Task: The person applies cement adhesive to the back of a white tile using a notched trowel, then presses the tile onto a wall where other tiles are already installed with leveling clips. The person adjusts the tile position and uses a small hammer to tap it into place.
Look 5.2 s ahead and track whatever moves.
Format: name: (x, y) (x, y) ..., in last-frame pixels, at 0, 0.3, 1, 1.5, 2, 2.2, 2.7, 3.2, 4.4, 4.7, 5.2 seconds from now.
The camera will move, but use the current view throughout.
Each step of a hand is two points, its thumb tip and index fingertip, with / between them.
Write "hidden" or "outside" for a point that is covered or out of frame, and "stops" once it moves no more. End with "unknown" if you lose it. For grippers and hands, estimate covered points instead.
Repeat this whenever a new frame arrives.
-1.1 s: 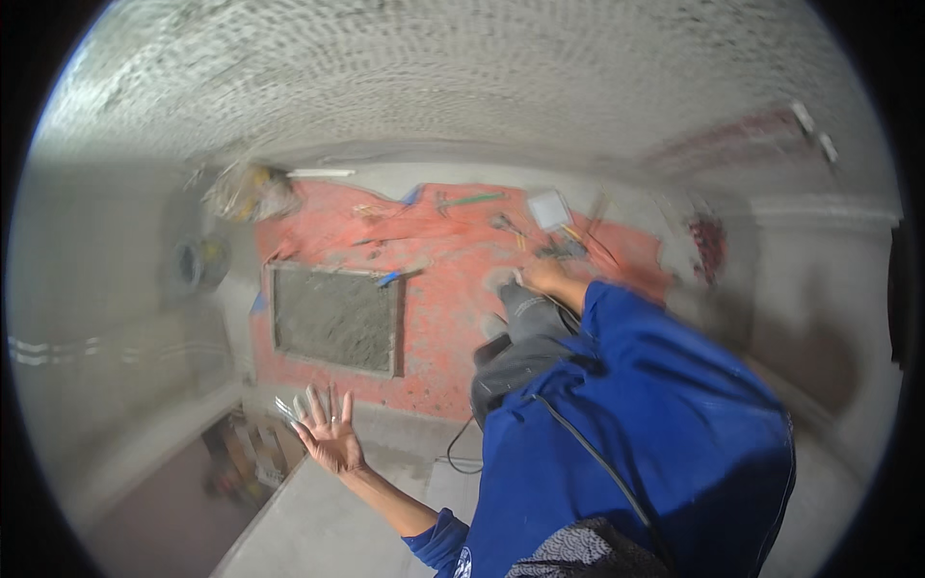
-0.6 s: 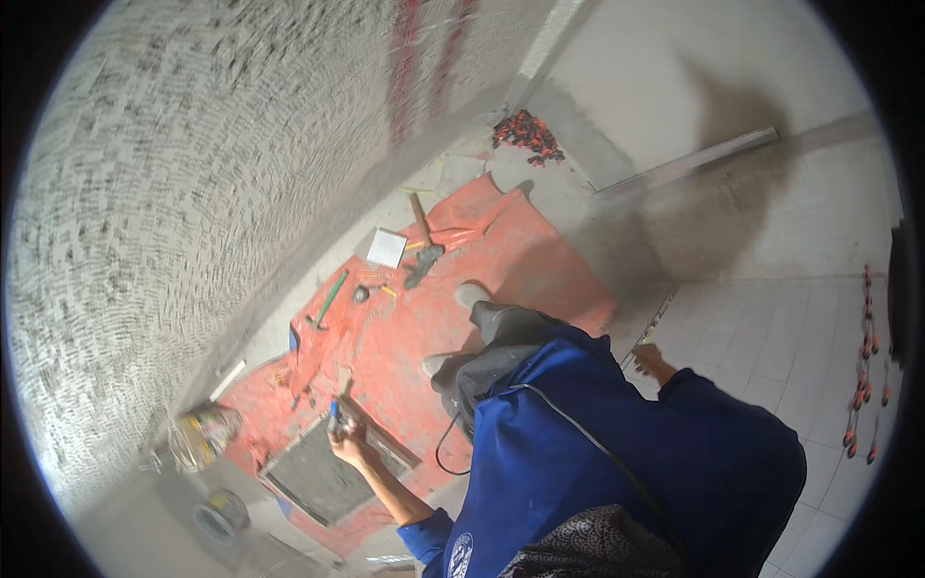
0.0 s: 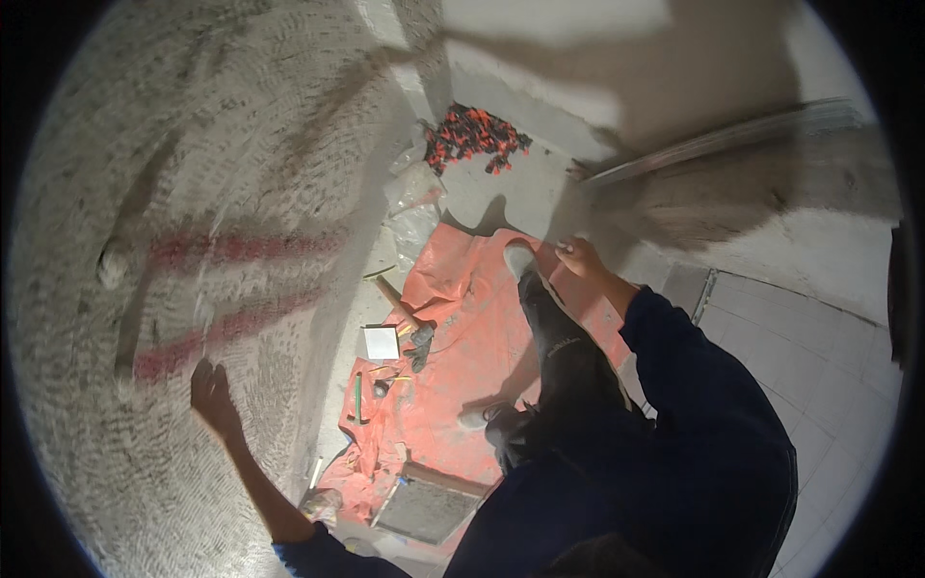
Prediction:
handful of black and orange tile leveling clips: hidden hidden (500, 171) (497, 185) (427, 324) (443, 467) outside (520, 572) outside outside outside
left hand: (216, 369)/(205, 359) (196, 345)/(180, 351) (182, 303)/(164, 310) (175, 342)/(157, 354) (378, 390)/(399, 360) (414, 477)/(417, 453) outside outside/(524, 576) outside outside outside
right hand: (556, 256)/(558, 244) (521, 207)/(531, 200) (485, 173)/(498, 164) (499, 180)/(501, 180) (434, 338)/(427, 326) (458, 481)/(442, 479) outside (453, 551)/(451, 549) outside outside outside

